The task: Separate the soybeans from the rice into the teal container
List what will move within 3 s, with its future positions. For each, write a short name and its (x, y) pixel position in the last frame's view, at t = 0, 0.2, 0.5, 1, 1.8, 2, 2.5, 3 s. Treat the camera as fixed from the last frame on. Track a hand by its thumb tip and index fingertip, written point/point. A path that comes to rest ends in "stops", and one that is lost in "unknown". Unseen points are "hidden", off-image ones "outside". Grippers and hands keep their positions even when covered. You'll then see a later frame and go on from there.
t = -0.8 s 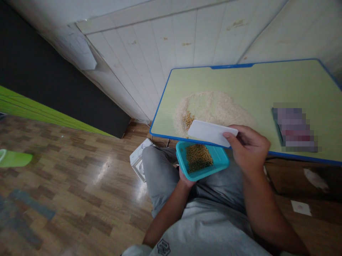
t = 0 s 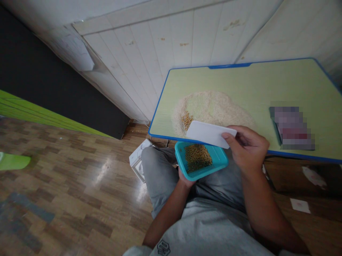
white plastic scraper card: (211, 134) (210, 134) (226, 126) (221, 121) (222, 119) (214, 121) (226, 115) (216, 116)
right hand: (221, 134)/(221, 132) (221, 134)/(222, 132) (238, 124)/(240, 124) (233, 120)/(235, 120) (235, 119)/(236, 118) (225, 122)/(225, 120) (236, 114)/(239, 114) (227, 117)/(227, 115)

